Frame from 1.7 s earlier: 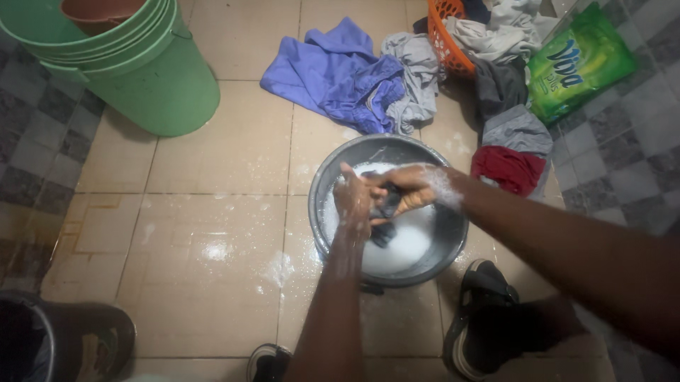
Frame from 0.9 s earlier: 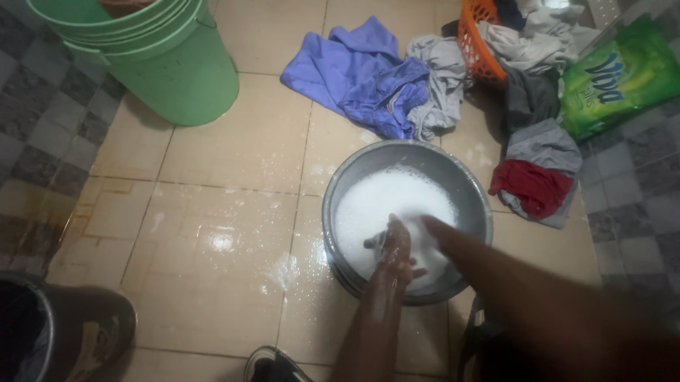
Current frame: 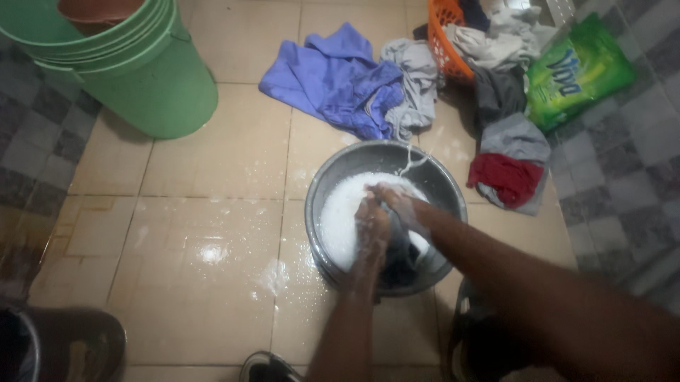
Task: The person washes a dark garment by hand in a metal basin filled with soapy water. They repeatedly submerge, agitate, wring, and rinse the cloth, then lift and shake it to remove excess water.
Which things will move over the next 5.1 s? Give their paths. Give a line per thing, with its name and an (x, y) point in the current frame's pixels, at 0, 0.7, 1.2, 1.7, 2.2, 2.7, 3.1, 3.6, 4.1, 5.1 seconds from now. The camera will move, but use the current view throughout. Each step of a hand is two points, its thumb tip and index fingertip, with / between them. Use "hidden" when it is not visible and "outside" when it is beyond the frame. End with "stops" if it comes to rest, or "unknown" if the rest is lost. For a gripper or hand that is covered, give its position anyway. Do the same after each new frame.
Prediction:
dark grey garment: (396, 244) (401, 244) (388, 213) (370, 181) (390, 221) (346, 242) (380, 218) (397, 234) (389, 208) (377, 211)
left hand: (379, 190)/(390, 199) (375, 186)/(392, 191) (334, 167)/(364, 167) (335, 77)/(357, 93) (351, 186)/(351, 197) (359, 210)/(359, 218) (360, 197)/(364, 202) (362, 186)/(380, 187) (372, 175)/(383, 186) (352, 160)/(360, 176)
right hand: (372, 199)/(375, 197) (372, 202)/(376, 204) (369, 170)/(367, 181) (377, 226)/(362, 234) (366, 230)/(383, 224) (366, 238)/(384, 231) (360, 232)/(379, 217) (355, 202)/(376, 185) (376, 186)/(373, 192) (378, 193)/(394, 167)

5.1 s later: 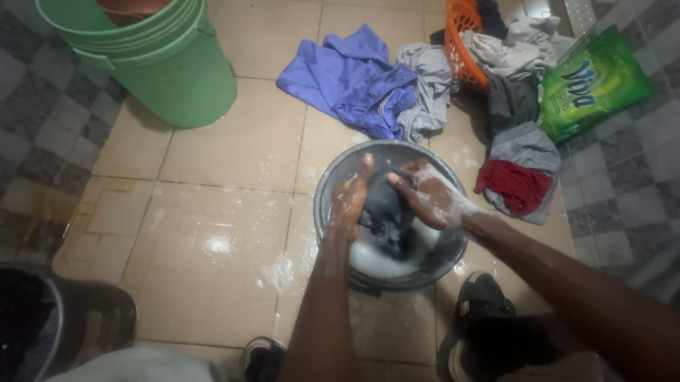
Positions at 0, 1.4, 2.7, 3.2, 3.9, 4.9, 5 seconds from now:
dark grey garment: (387, 212) (466, 210) (391, 190) (423, 142) (470, 113) (456, 113) (462, 102)
left hand: (367, 162)/(373, 177) (455, 187)/(428, 175) (377, 93)/(371, 108) (386, 175)/(345, 198) (408, 176)/(406, 173) outside outside
right hand: (389, 195)/(406, 172) (476, 155)/(482, 144) (390, 178)/(376, 181) (486, 73)/(436, 105) outside/(500, 34) (494, 133)/(469, 130) (463, 135)/(438, 130)

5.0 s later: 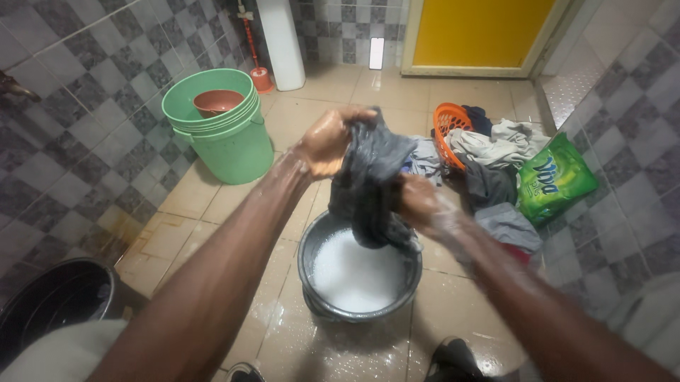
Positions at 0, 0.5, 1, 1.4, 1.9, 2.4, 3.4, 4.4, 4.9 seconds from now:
dark grey garment: (370, 180) (355, 199) (343, 202) (341, 179) (368, 209) (362, 215) (332, 248) (337, 274) (369, 286)
left hand: (372, 110)/(378, 122) (326, 122)/(332, 137) (283, 108)/(289, 119) (335, 103)/(336, 105) (308, 150)/(301, 164) (304, 205)/(289, 188) (373, 283)/(374, 276) (330, 251)/(347, 262) (361, 245)/(377, 259)
right hand: (384, 201)/(374, 197) (393, 195)/(378, 196) (433, 213)/(431, 215) (310, 228)/(320, 230) (398, 199)/(396, 203) (434, 186)/(427, 188) (378, 269)/(381, 268) (342, 259)/(341, 261) (363, 255)/(358, 257)

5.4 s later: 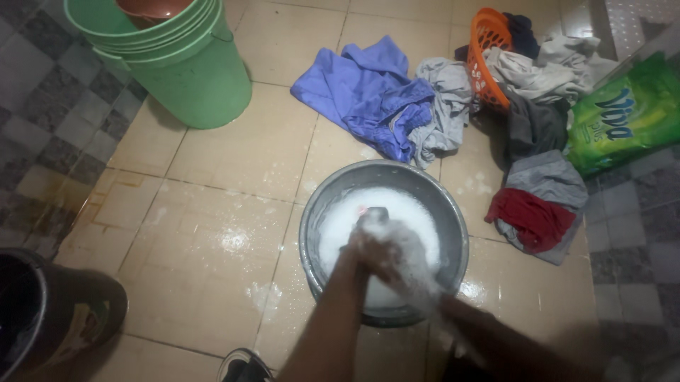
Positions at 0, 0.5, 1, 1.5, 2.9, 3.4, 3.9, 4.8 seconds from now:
dark grey garment: (377, 228) (385, 223) (381, 210) (373, 250) (407, 236) (405, 251) (393, 254) (376, 257)
left hand: (368, 202)/(391, 214) (388, 186)/(406, 202) (368, 170)/(387, 185) (359, 222)/(357, 232) (386, 201)/(404, 209) (385, 205)/(401, 213) (383, 211)/(386, 219) (366, 202)/(388, 225)
right hand: (379, 265)/(374, 259) (394, 241)/(394, 239) (397, 211)/(393, 213) (371, 252)/(370, 251) (389, 202)/(388, 197) (378, 219)/(388, 204) (377, 195)/(391, 198) (366, 259)/(372, 235)

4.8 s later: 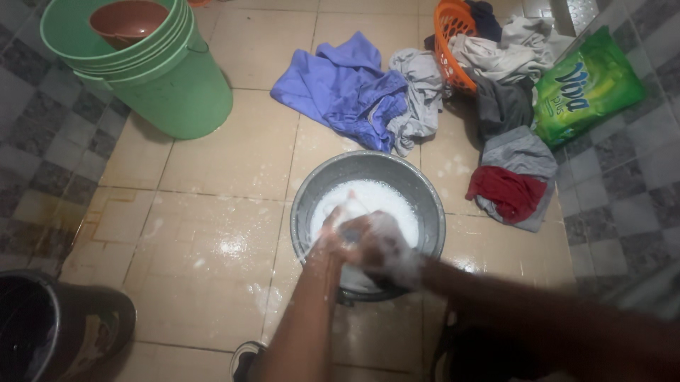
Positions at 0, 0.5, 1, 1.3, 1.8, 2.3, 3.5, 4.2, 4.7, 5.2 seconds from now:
dark grey garment: (361, 242) (353, 222) (387, 223) (375, 235) (361, 246) (364, 251) (383, 237) (368, 236) (357, 256) (364, 254)
left hand: (348, 191)/(372, 211) (337, 163)/(362, 172) (348, 185)/(363, 206) (350, 201)/(356, 216) (343, 201)/(363, 212) (367, 187)/(380, 197) (361, 191)/(377, 190) (370, 225)/(365, 236) (344, 232)/(348, 245) (350, 214)/(366, 224)
right hand: (351, 244)/(357, 222) (365, 209)/(367, 203) (358, 202)/(362, 196) (345, 248)/(352, 236) (348, 247)/(348, 230) (357, 214)/(356, 202) (376, 189)/(371, 183) (369, 236)/(370, 231) (372, 258)/(370, 254) (360, 239)/(357, 221)

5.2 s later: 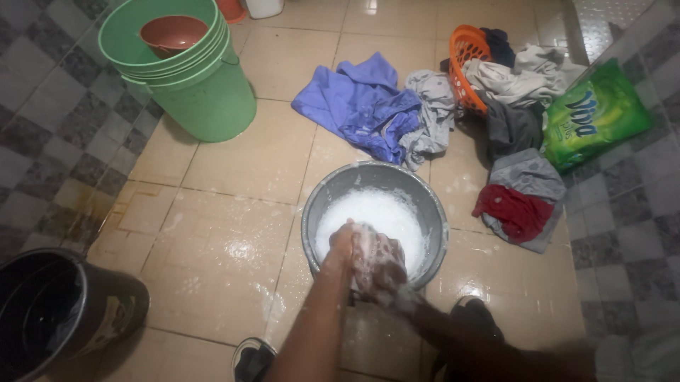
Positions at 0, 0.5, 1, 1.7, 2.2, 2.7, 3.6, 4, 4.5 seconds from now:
dark grey garment: (367, 260) (375, 239) (364, 221) (381, 224) (373, 198) (383, 183) (396, 188) (379, 186) (382, 192)
left hand: (355, 221)/(370, 231) (370, 210)/(383, 219) (357, 187)/(383, 204) (371, 185)/(378, 184) (356, 185)/(382, 203) (365, 183)/(388, 197) (348, 142)/(378, 139) (403, 151)/(393, 153) (389, 163)/(385, 162)
right hand: (363, 246)/(362, 229) (373, 232)/(372, 216) (354, 226)/(353, 214) (371, 206)/(376, 200) (372, 155)/(362, 170) (414, 123)/(390, 149) (407, 147)/(369, 177) (361, 198)/(354, 208) (359, 204)/(355, 209)

